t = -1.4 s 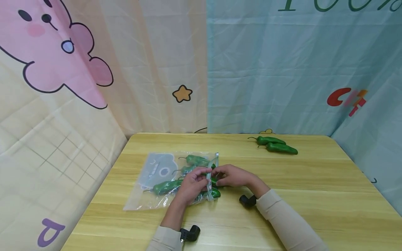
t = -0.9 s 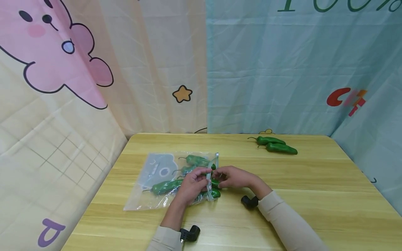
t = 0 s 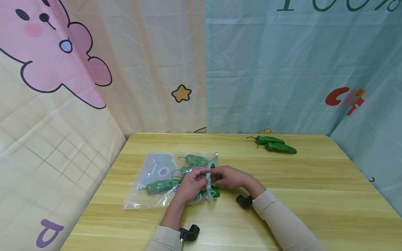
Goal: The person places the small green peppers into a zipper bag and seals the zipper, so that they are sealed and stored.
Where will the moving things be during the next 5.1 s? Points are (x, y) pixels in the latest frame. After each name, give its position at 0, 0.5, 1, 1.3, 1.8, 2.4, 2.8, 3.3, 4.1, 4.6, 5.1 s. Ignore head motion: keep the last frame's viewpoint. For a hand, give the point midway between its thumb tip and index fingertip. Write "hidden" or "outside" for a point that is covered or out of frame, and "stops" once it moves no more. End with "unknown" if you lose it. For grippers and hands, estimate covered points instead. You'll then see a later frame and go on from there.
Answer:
right hand: (211, 184) (210, 185) (211, 185) (216, 179) (238, 166) (276, 149) (287, 146) (286, 149) (286, 151) stops

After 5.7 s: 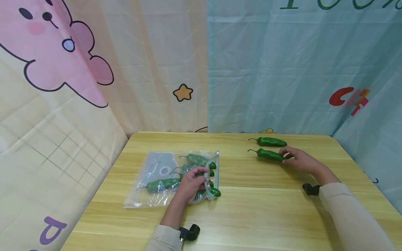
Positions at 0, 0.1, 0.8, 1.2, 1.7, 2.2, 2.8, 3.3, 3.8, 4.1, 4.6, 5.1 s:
small green pepper: (271, 155) (270, 156) (262, 168) (257, 173) (250, 177) (241, 182) (235, 184) (230, 184) (225, 183) (223, 182) (218, 181) (214, 181)
right hand: (280, 159) (280, 160) (272, 169) (267, 174) (259, 178) (251, 184) (245, 185) (239, 184) (234, 184) (231, 184) (225, 184) (219, 184)

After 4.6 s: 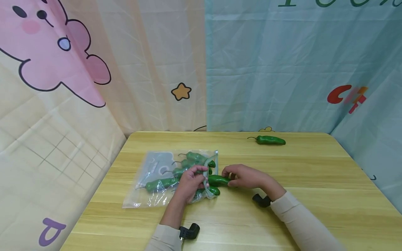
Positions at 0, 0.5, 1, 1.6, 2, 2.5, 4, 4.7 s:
small green pepper: (217, 181) (213, 180) (212, 180) (211, 180) (209, 180) (209, 180) (205, 179) (209, 182)
right hand: (224, 183) (218, 183) (217, 182) (214, 183) (213, 183) (212, 183) (208, 183) (223, 167)

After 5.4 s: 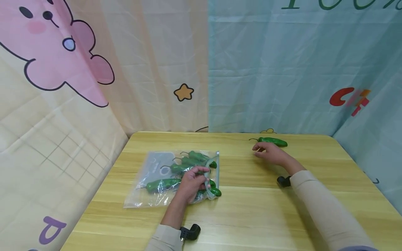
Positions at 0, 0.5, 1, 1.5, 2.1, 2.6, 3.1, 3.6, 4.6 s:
small green pepper: (273, 142) (270, 142) (271, 142) (271, 142) (269, 143) (263, 148) (259, 151) (254, 153) (245, 174)
right hand: (254, 153) (273, 146) (276, 144) (276, 144) (276, 145) (270, 150) (266, 154) (262, 156) (254, 175)

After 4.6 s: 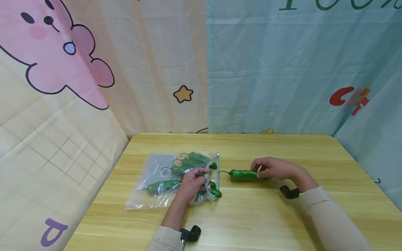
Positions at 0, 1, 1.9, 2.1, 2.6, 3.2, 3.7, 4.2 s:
small green pepper: (244, 174) (236, 187) (229, 185) (228, 184) (232, 180) (223, 178) (216, 178) (212, 178)
right hand: (254, 176) (246, 186) (238, 185) (237, 185) (240, 180) (231, 179) (224, 178) (217, 178)

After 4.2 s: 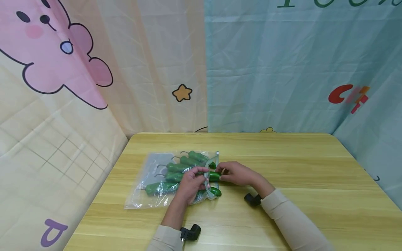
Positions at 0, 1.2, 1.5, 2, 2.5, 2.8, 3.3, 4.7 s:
small green pepper: (207, 193) (207, 193) (207, 193) (207, 193) (207, 193) (207, 193) (206, 192) (192, 196)
right hand: (216, 177) (211, 178) (212, 178) (211, 179) (212, 179) (215, 183) (218, 191) (219, 154)

